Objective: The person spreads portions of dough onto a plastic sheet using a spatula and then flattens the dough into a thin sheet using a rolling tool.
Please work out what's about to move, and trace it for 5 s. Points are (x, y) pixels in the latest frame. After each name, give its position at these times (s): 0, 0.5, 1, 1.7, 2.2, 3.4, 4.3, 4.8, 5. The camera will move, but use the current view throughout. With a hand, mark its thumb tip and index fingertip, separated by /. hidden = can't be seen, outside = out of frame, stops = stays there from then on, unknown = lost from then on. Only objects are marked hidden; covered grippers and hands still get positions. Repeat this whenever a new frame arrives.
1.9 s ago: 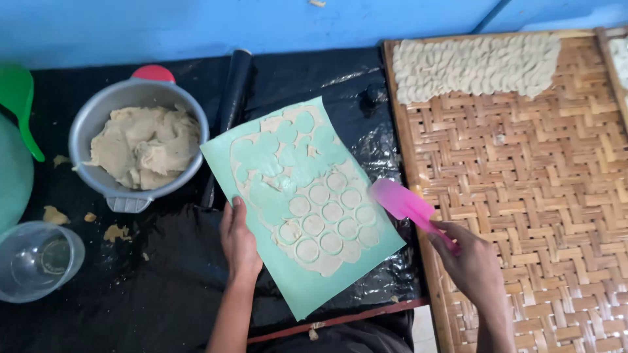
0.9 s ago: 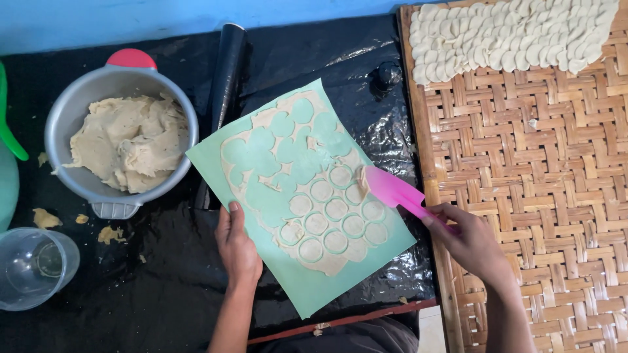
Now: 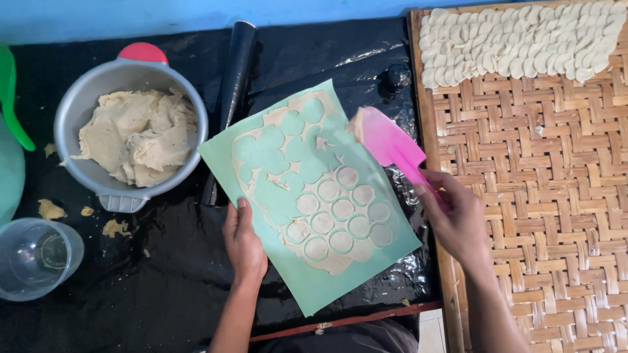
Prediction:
pink spatula: (397, 150) (320, 183) (396, 167) (345, 164) (440, 160) (438, 140) (358, 178) (353, 178) (350, 180)
green plastic sheet: (310, 194) (310, 196) (311, 196) (314, 199) (312, 197) (361, 178) (343, 171) stops
round dough disc: (347, 177) (347, 177) (347, 177) (347, 177) (347, 177) (347, 177) (347, 177) (347, 177) (309, 173)
small dough scrap: (356, 126) (355, 244) stops
left hand: (241, 201)/(249, 183) (243, 203)/(251, 186) (241, 203)/(251, 188) (242, 204)/(250, 187) (224, 204)/(242, 184) (291, 175)/(306, 158) (278, 167)/(276, 182) (276, 166)/(279, 180) (278, 166)/(288, 169)
right hand: (419, 188)/(422, 173) (372, 220)/(352, 192) (421, 202)/(424, 184) (383, 202)/(370, 174) (427, 215)/(429, 211) (427, 202)/(425, 198) (393, 227)/(388, 199) (388, 219)/(387, 198) (389, 219)/(384, 200)

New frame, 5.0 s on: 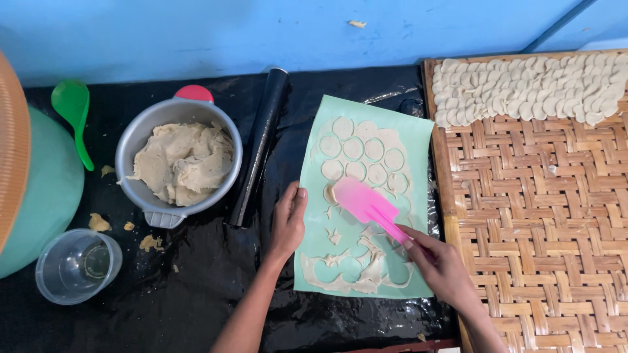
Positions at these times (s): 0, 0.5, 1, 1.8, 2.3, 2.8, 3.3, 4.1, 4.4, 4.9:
pink spatula: (370, 206) (424, 178) (474, 146) (436, 170) (375, 185) (372, 177) (364, 177) (367, 182) (374, 178) (488, 151)
round dough disc: (332, 193) (397, 151) (452, 119) (447, 125) stops
round dough disc: (332, 170) (332, 170) (332, 170) (332, 170) (332, 170) (332, 170) (332, 170) (329, 171) (337, 164) (469, 121)
left hand: (303, 189)/(312, 193) (300, 188)/(308, 186) (299, 189)/(307, 187) (295, 170)/(299, 181) (301, 165)/(308, 164) stops
right hand: (408, 245)/(403, 227) (450, 226)/(441, 212) (490, 190)/(488, 179) (458, 213)/(462, 193) (402, 224)/(402, 203) (400, 217)/(399, 195) (399, 215)/(393, 192) (397, 220)/(398, 201) (405, 222)/(400, 207) (493, 196)/(497, 183)

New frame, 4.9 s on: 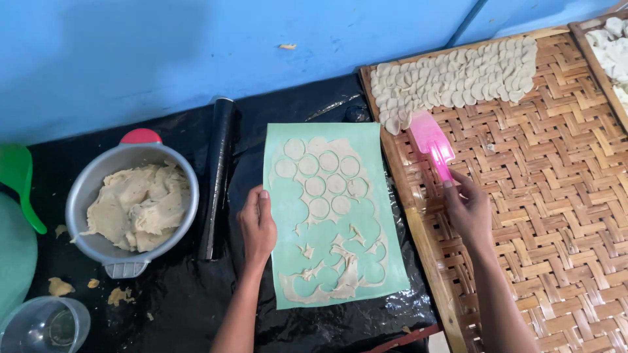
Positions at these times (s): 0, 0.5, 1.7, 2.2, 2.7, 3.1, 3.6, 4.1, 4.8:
pink spatula: (434, 144) (435, 145) (324, 177) (318, 180) (425, 145) (434, 137) (448, 144) (345, 166) (333, 166)
round dough disc: (409, 120) (398, 125) stops
round dough disc: (286, 169) (286, 169) (286, 169) (280, 166) (401, 120) (410, 120) stops
right hand: (447, 183)/(449, 171) (449, 181)/(452, 170) (353, 209)/(350, 189) (355, 213)/(349, 199) (439, 188)/(437, 174) (449, 177)/(449, 167) (460, 181)/(465, 167) (373, 204)/(372, 183) (357, 197)/(355, 177)

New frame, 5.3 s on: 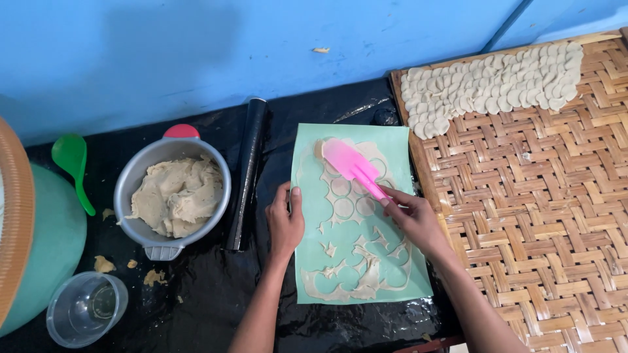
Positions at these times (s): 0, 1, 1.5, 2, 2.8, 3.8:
pink spatula: (354, 167) (480, 141) (484, 150) (446, 164) (372, 181) (404, 160)
round dough disc: (322, 149) (463, 113) (451, 121) stops
round dough disc: (333, 167) (333, 167) (333, 167) (333, 167) (333, 167) (375, 133)
right hand: (385, 203)/(381, 187) (491, 181)/(493, 171) (494, 187)/(498, 177) (465, 207)/(468, 188) (399, 215)/(397, 195) (431, 204)/(422, 191)

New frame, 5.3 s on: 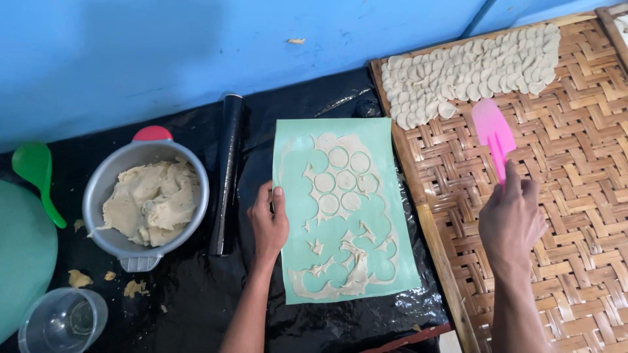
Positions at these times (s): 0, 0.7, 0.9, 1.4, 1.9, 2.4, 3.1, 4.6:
pink spatula: (496, 137) (360, 167) (360, 168) (344, 181) (360, 180) (353, 161) (381, 170) (444, 143)
round dough disc: (339, 157) (339, 157) (339, 157) (339, 157) (339, 157) (339, 157) (339, 157) (424, 114)
right hand: (498, 185)/(511, 163) (384, 214)/(384, 187) (385, 213)/(384, 187) (378, 227)/(372, 200) (395, 225)/(387, 199) (385, 205)/(379, 179) (405, 212)/(405, 190) (462, 190)/(462, 171)

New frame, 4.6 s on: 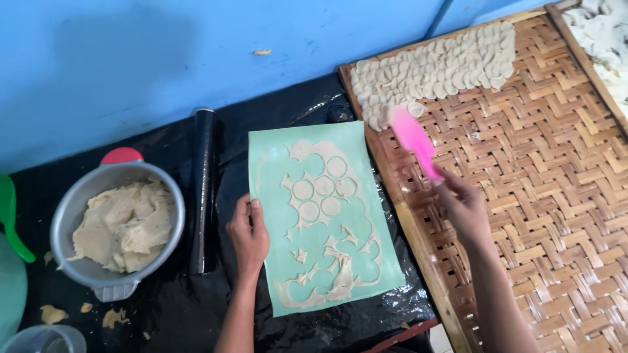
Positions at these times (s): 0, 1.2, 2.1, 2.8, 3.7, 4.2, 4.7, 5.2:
pink spatula: (416, 141) (458, 126) (380, 181) (362, 176) (359, 181) (380, 180) (376, 181) (379, 174)
round dough disc: (394, 115) (419, 101) stops
round dough disc: (336, 167) (336, 167) (336, 167) (336, 167) (336, 167) (336, 167) (336, 167) (342, 155)
right hand: (436, 185)/(435, 166) (466, 171)/(475, 151) (408, 213)/(406, 192) (388, 214)/(387, 192) (390, 221)/(386, 199) (404, 217)/(404, 196) (402, 219)/(405, 200) (411, 214)/(405, 199)

